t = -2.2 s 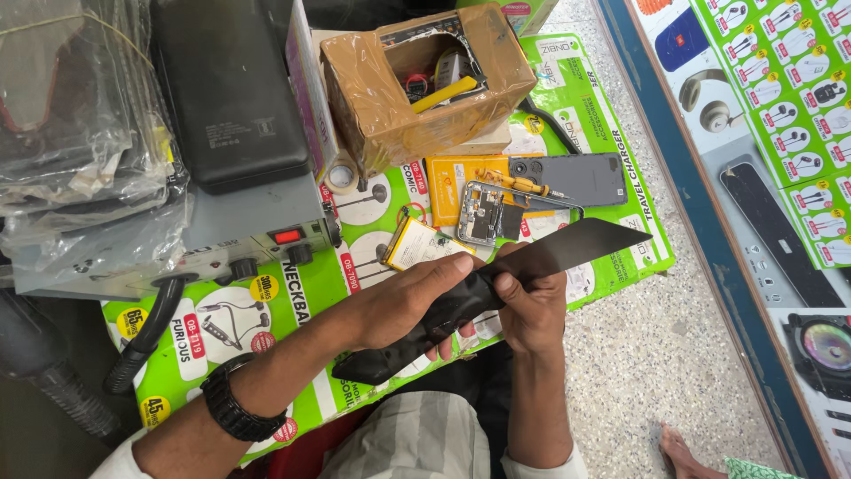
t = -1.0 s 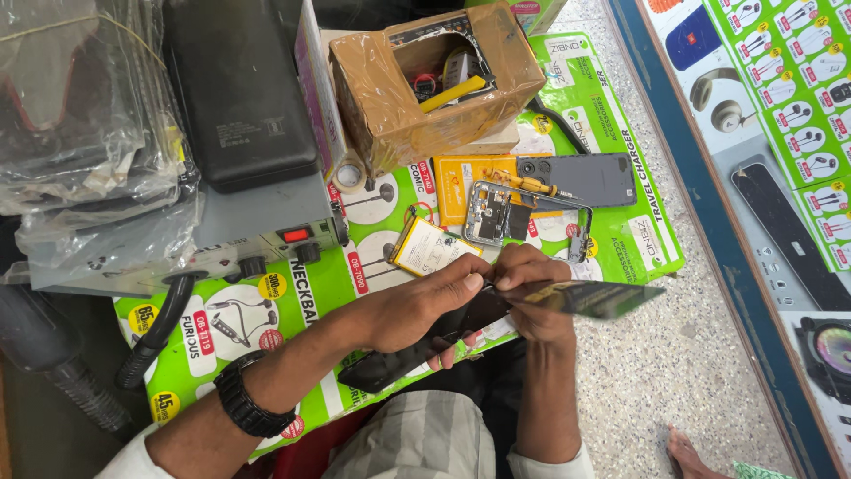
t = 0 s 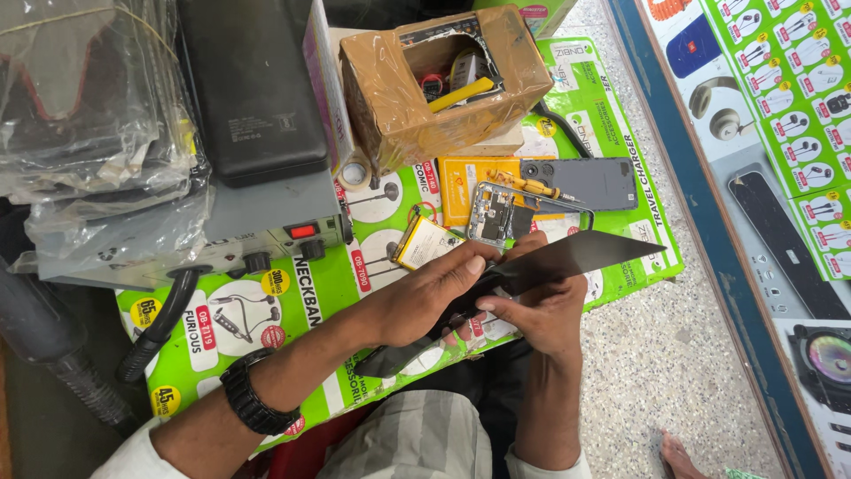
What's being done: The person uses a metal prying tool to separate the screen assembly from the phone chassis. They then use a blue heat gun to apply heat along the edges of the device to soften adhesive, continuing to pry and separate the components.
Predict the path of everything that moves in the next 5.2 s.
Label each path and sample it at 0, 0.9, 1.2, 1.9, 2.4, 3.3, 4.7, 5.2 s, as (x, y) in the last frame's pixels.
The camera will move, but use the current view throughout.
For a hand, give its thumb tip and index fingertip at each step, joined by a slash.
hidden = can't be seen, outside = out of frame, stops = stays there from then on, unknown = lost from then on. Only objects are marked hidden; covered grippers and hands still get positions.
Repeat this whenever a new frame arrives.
black printed prying card: (578, 255) (565, 415) (538, 422) (527, 432) (577, 433) (570, 266) (577, 351) (582, 349)
black-edged silver phone chassis: (436, 322) (487, 317) (488, 320) (438, 259) (428, 263) (448, 284) (449, 296) (448, 298)
gold-backed screen assembly with flex cable: (439, 326) hidden hidden (429, 330) (432, 289) (452, 288) (452, 298) (452, 299)
left hand: (476, 258)/(505, 267) (496, 322)/(524, 297) (493, 335)/(526, 298) (425, 250)/(471, 217) (410, 202)/(468, 188) (481, 341)/(498, 229) (494, 332)/(510, 240) (497, 326)/(508, 240)
right hand: (479, 307)/(504, 270) (495, 350)/(507, 329) (493, 369)/(502, 341) (502, 388)/(496, 382) (527, 411)/(528, 394) (584, 266)/(590, 258) (516, 262)/(531, 258) (516, 260)/(528, 257)

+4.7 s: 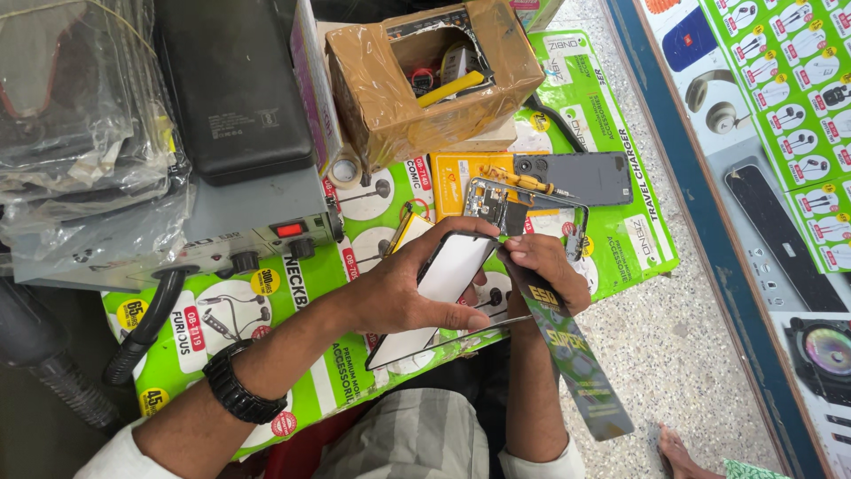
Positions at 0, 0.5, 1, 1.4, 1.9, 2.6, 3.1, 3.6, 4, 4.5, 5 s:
black printed prying card: (565, 346) (567, 343) (607, 293) (609, 254) (589, 213) (581, 255) (606, 325) (611, 298) (628, 185) (540, 177) (585, 179)
black-edged silver phone chassis: (433, 293) (433, 295) (427, 301) (426, 304) (447, 285) (448, 281) (410, 241) (388, 251) (347, 242) (348, 236) (363, 243)
gold-backed screen assembly with flex cable: (437, 295) (437, 296) (431, 303) (429, 307) (451, 286) (455, 302) (467, 332) (465, 280) (447, 255) (446, 249) (452, 259)
left hand: (479, 329)/(495, 235) (482, 322)/(493, 235) (478, 324)/(488, 247) (472, 332)/(481, 260) (484, 301)/(496, 246) (460, 262)/(501, 247) (385, 219)/(436, 165) (397, 302)/(408, 195) (319, 326)/(325, 195) (316, 321)/(326, 192) (339, 322)/(359, 197)
right hand: (503, 258)/(517, 253) (503, 256)/(514, 253) (495, 256)/(508, 247) (485, 270)/(494, 260) (482, 285)/(489, 264) (482, 306)/(492, 291) (561, 318)/(536, 325) (544, 276)/(556, 267) (574, 222)/(629, 197) (535, 210)/(589, 176) (547, 209)/(571, 188)

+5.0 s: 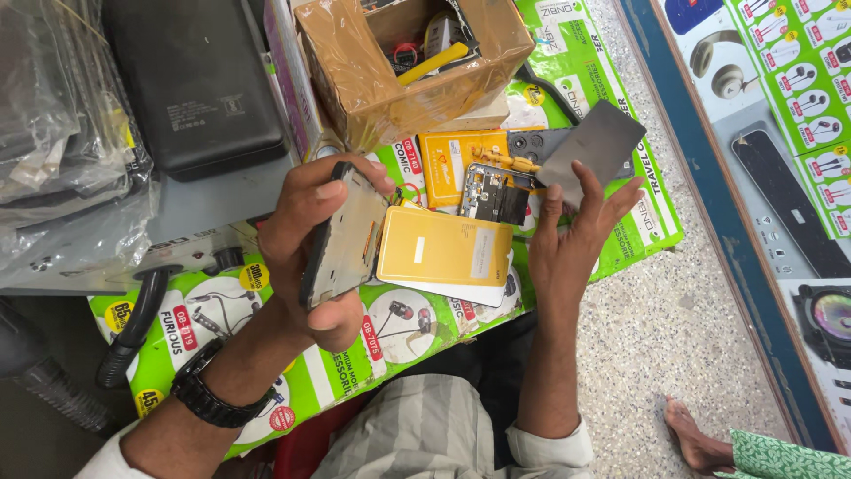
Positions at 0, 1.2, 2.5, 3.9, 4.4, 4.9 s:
black-edged silver phone chassis: (344, 237) (354, 259) (278, 232) (444, 302) (432, 292) (435, 301)
gold-backed screen assembly with flex cable: (444, 250) (444, 265) (509, 254) (513, 24) (451, 33) (451, 33)
left hand: (322, 324)/(337, 186) (322, 352)/(346, 216) (193, 346)/(194, 176) (435, 224)/(471, 201) (405, 206)/(459, 189) (412, 212)/(468, 192)
right hand: (552, 186)/(577, 163) (452, 314)/(437, 254) (504, 300)/(520, 240) (522, 112)/(527, 4) outside outside

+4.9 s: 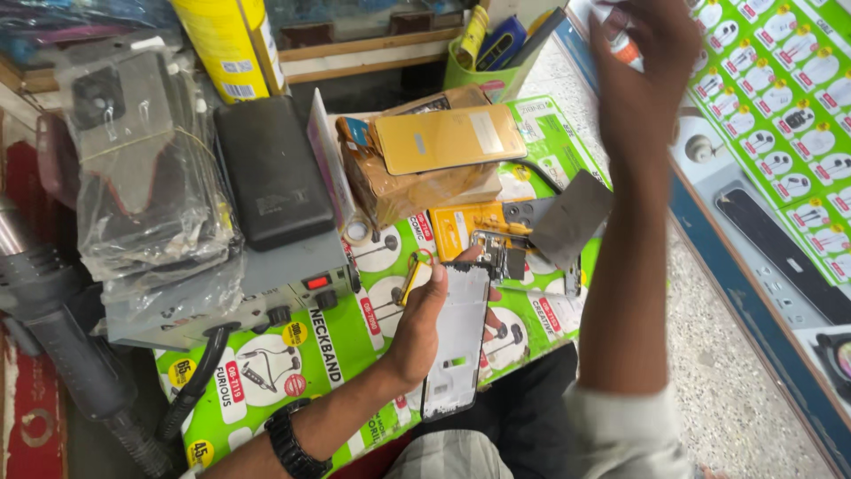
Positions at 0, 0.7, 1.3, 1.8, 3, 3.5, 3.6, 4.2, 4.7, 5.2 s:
black-edged silver phone chassis: (456, 339) (464, 334) (465, 338) (462, 326) (455, 313) (451, 312) (450, 312) (442, 297) (428, 253) (426, 243)
blue handheld electric tool: (501, 44) (501, 44) (501, 44) (501, 44) hidden hidden hidden (727, 216) (489, 396) (462, 399)
left hand: (434, 264)/(478, 249) (440, 262)/(482, 247) (439, 263)/(487, 250) (437, 257)/(484, 247) (421, 247)/(471, 228) (413, 242)/(467, 226) (410, 241)/(465, 226) (401, 227)/(460, 209) (371, 209)/(428, 168) (359, 200)/(419, 158)
right hand: (636, 37)/(642, 13) (618, 229)/(612, 208) (629, 289)/(620, 264) (641, 316)/(630, 291) unknown

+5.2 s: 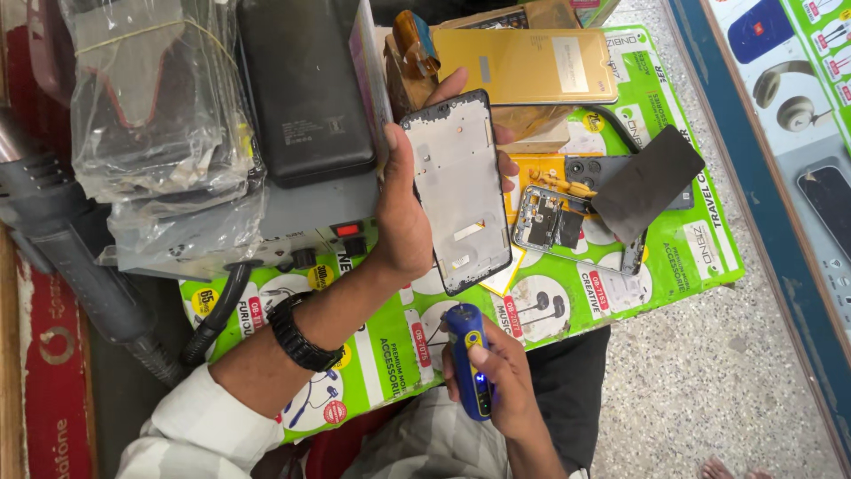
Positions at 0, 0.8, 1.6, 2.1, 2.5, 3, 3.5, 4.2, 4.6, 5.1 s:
black-edged silver phone chassis: (457, 192) (463, 193) (460, 235) (469, 241) (461, 230) (462, 227) (465, 227) (464, 229) (481, 245) (489, 241)
left hand: (383, 127)/(462, 82) (389, 155)/(474, 96) (386, 278)/(477, 168) (397, 300)/(493, 184) (386, 264)/(483, 159) (387, 253)/(486, 155) (394, 241)/(495, 150) (397, 245)/(505, 154) (426, 275)/(536, 187) (426, 271)/(532, 186)
right hand: (479, 352)/(446, 328) (471, 343)/(447, 324) (476, 352)/(449, 330) (475, 352)/(449, 331) (474, 353)/(450, 334) (473, 354)/(449, 336) (477, 350)/(452, 329) (482, 347)/(454, 328) (459, 355)/(442, 341) (467, 353)/(447, 335)

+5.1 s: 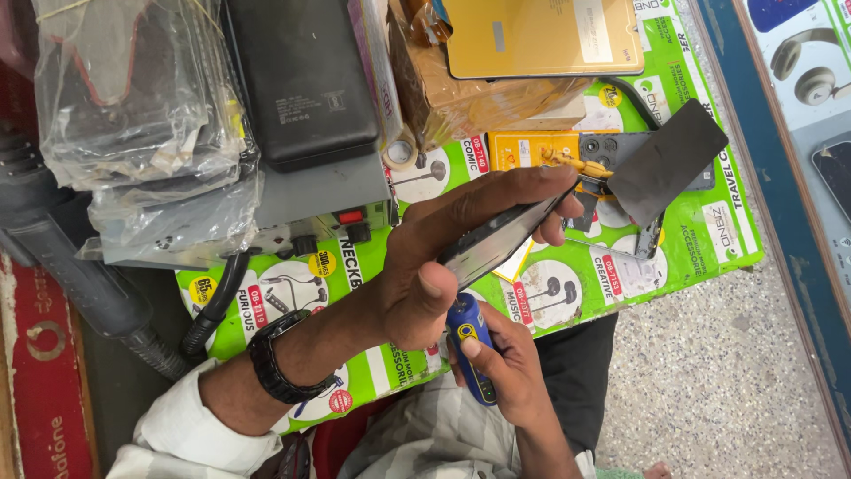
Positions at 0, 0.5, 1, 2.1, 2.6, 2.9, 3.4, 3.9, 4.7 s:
black-edged silver phone chassis: (500, 239) (498, 240) (493, 264) (458, 203) (448, 205) (442, 191) (487, 229) (514, 296) (498, 249)
blue handheld electric tool: (472, 349) (475, 346) (472, 352) (469, 346) (477, 348) (485, 348) (477, 348) (488, 367) (481, 345)
left hand: (428, 281)/(548, 172) (423, 279)/(546, 173) (435, 311)/(568, 205) (385, 206)/(491, 117) (351, 187)/(467, 104) (358, 192)/(455, 96) (425, 271)/(528, 154) (468, 341)/(577, 254) (434, 287)/(565, 190)
right hand: (470, 345)/(449, 325) (476, 341)/(454, 318) (463, 351)/(445, 327) (467, 344)/(451, 323) (473, 342)/(456, 325) (491, 350)/(461, 320) (475, 349)/(454, 325) (484, 343)/(461, 331) (484, 340)/(460, 316)

